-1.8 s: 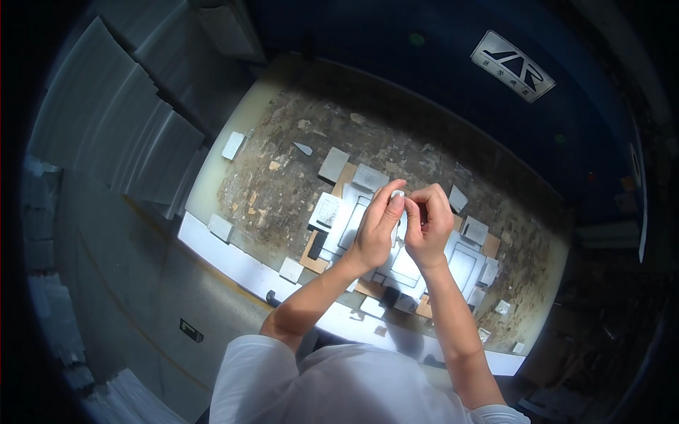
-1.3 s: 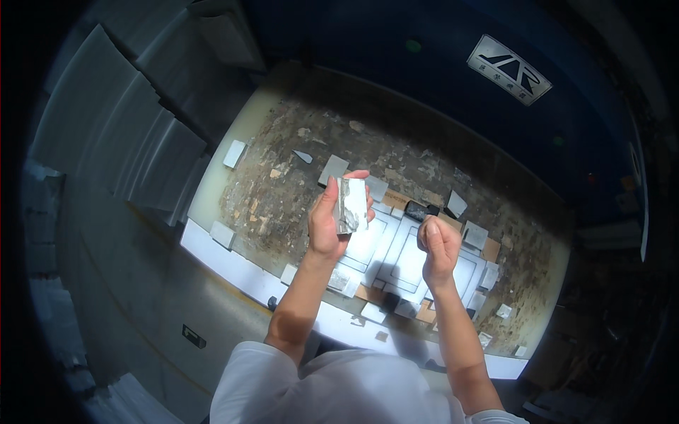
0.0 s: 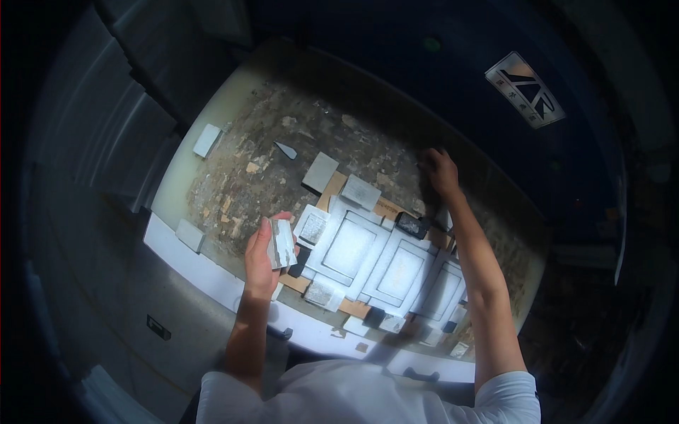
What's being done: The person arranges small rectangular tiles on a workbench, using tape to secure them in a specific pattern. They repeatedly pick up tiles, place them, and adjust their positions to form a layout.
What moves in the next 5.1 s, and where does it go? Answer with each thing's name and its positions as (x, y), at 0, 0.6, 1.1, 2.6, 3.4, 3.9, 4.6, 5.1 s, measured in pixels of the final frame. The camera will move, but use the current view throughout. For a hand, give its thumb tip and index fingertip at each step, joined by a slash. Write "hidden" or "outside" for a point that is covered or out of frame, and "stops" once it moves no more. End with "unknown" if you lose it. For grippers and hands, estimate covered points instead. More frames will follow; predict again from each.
grey-white squarish foam tile: (281, 243) (285, 244) (286, 243) (489, 221) (493, 298) stops
grey-white oblong foam tile: (447, 219) (447, 219) (447, 219) (447, 219) (447, 219) (420, 183) (500, 273) (496, 279)
left hand: (261, 218)/(287, 215) (269, 221)/(292, 218) (278, 219)/(294, 210) (492, 201)/(492, 211) (496, 273)/(504, 265) (396, 174)/(409, 156) (485, 274)/(487, 254) (465, 370)/(469, 356)
right hand: (424, 164)/(425, 152) (425, 156)/(428, 151) (473, 184)/(473, 181) (487, 379)/(478, 381) (471, 382)/(468, 383) (471, 372)/(469, 371) (463, 387)/(463, 386) (471, 346)/(455, 347)

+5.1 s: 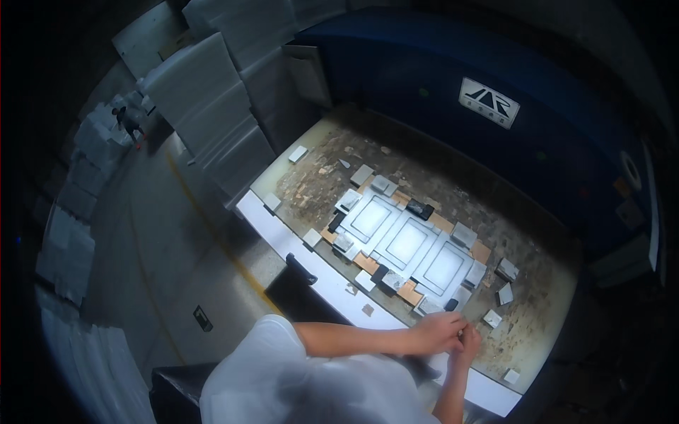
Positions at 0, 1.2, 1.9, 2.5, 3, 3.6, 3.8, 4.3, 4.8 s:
left hand: (460, 345)/(464, 329) (218, 246)/(223, 239) (260, 166)/(263, 163) (314, 169)/(317, 169) (338, 169)/(344, 158) (335, 160)/(340, 152) (337, 162)/(342, 151) (305, 145)/(308, 138) (273, 200)/(279, 193)
right hand: (471, 323)/(457, 328) (215, 251)/(214, 245) (329, 184)/(326, 191) (329, 202)/(328, 203) (328, 207)/(327, 207) (326, 200)/(325, 206) (323, 201)/(322, 204) (318, 191)/(319, 194) (281, 251)/(283, 253)

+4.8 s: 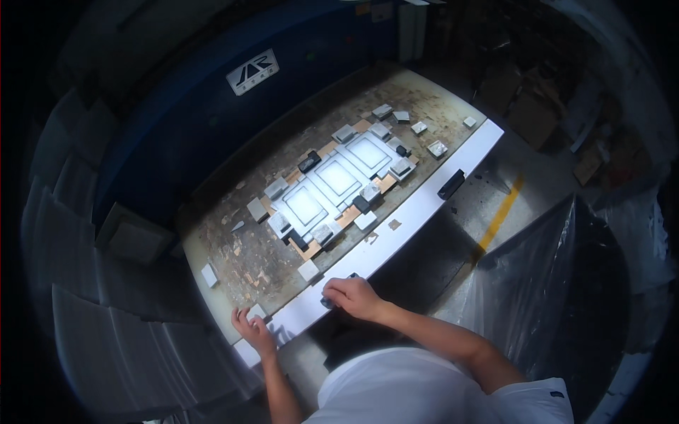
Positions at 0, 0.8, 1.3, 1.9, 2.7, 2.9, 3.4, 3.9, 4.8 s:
white tape roll: hidden hidden hidden hidden (519, 76) (519, 76) (519, 76) (521, 84) (527, 110)
left hand: (255, 318)/(248, 309) (452, 116)/(453, 106) (524, 131)/(525, 124) (511, 119)/(506, 116) (512, 125)/(509, 128) (521, 105)/(518, 107) (523, 100)/(523, 105) (531, 112)/(530, 117) (536, 94)/(536, 100)
right hand: (325, 292)/(327, 293) (578, 162)/(576, 164) (609, 196)/(607, 197) (578, 115)/(575, 117) (522, 71)/(521, 71) (508, 70)/(507, 69) (511, 78)/(510, 78) (519, 93)/(520, 92) (541, 92)/(540, 95)

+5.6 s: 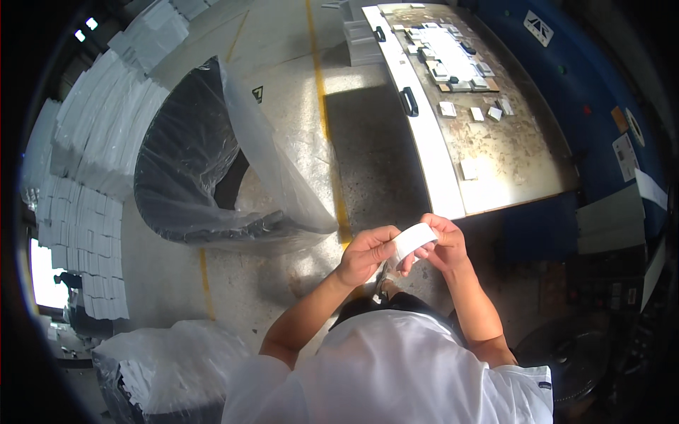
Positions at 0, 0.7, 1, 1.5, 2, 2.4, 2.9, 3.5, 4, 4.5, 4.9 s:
white square foam tile: (448, 109) (448, 109) (448, 109) (448, 109) (448, 109) (448, 109) (449, 122) (453, 101) (483, 151) stops
white tape roll: (412, 244) (422, 117) (408, 136) (395, 141) (416, 144) (421, 130) (426, 114) (430, 113) (433, 112) (433, 127) (428, 143)
left hand: (394, 247)/(409, 247) (414, 98)/(416, 86) (399, 84)/(404, 84) (410, 106)/(408, 101) (421, 106)/(422, 105) (440, 109)/(436, 105) (445, 116)/(443, 117) (445, 100)/(443, 102) (442, 82)/(449, 85) (443, 91)/(454, 92) (441, 116)/(459, 117)
right hand: (439, 230)/(426, 236) (419, 85)/(426, 80) (411, 79)/(410, 76) (423, 106)/(428, 110) (438, 112)/(439, 114) (446, 129)/(446, 133) (446, 130)/(449, 137) (449, 102)/(452, 108) (480, 153)/(492, 156) (464, 135)/(474, 122) (449, 121)/(450, 125)

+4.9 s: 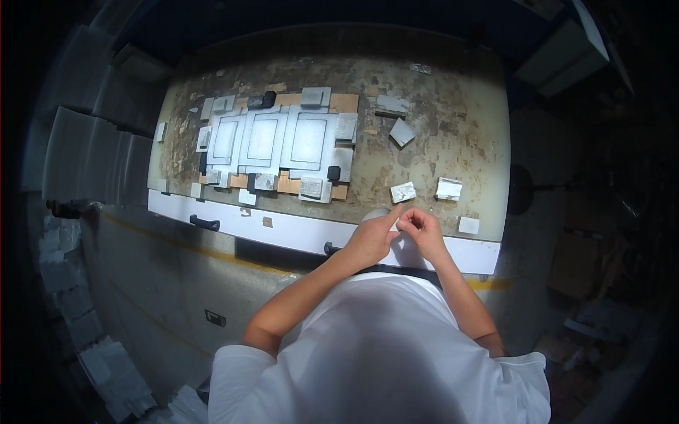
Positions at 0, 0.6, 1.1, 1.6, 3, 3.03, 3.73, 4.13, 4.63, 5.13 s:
grey-white squarish foam tile: (402, 132) (402, 132) (402, 132) (402, 132) (402, 132) (402, 132) (392, 189) (385, 198) (423, 182) (423, 182)
grey-white oblong foam tile: (392, 106) (392, 106) (392, 106) (392, 106) (392, 106) (392, 106) (392, 106) (392, 106) (392, 106) (379, 195)
small white foam tile: (403, 192) (403, 192) (400, 193) (390, 200) (444, 170) stops
white tape roll: (379, 220) (379, 214) hidden hidden (391, 228) (392, 226) hidden hidden (318, 230) (330, 234)
left hand: (396, 237)/(398, 206) (390, 216)/(386, 213) (388, 194)/(382, 199) (377, 203)/(377, 201) (395, 229)/(393, 212) (394, 225)/(391, 212) (387, 186)/(381, 196) (378, 201)/(374, 201) (319, 223)/(322, 215) (331, 233)/(331, 216)
right hand: (400, 223)/(403, 221) (408, 202)/(414, 204) (404, 185)/(409, 171) (387, 186)/(385, 188) (403, 218)/(407, 218) (402, 213)/(406, 213) (395, 179)/(397, 165) (380, 194)/(382, 192) (400, 138)/(405, 128) (400, 197)/(380, 176)

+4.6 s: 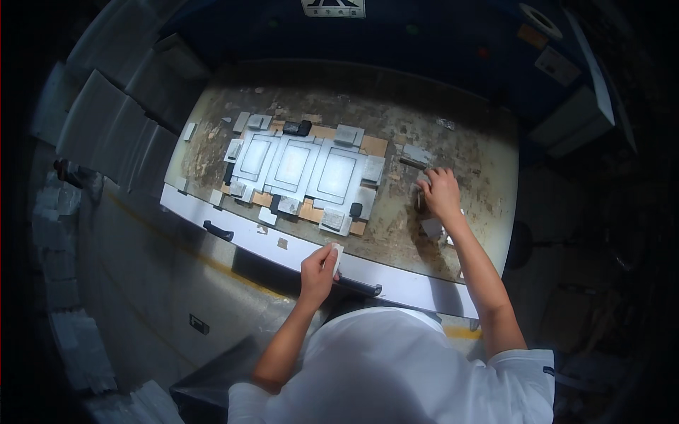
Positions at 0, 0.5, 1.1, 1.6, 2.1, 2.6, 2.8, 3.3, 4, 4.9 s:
grey-white oblong foam tile: (417, 156) (394, 234) (399, 235) (399, 235) (396, 238) (391, 274) (389, 273) (438, 232) (394, 273) (365, 290)
white tape roll: (334, 258) (345, 263) (383, 268) hidden hidden hidden (357, 278) (357, 262) hidden hidden
left hand: (337, 252)/(340, 244) (347, 262)/(348, 247) (396, 275)/(399, 258) (387, 239)/(379, 243) (392, 238)/(386, 238) (379, 267)/(376, 268) (363, 279)/(365, 277) (375, 273)/(373, 244) (401, 271)/(398, 256) (360, 267)/(381, 276)
right hand: (420, 185)/(426, 176) (412, 239)/(398, 217) (401, 267)/(404, 268) (411, 228)/(417, 229) (400, 238)/(398, 223) (384, 254)/(382, 259) (387, 254)/(385, 261) (451, 226)/(442, 219) (403, 264)/(399, 260) (379, 267)/(374, 271)

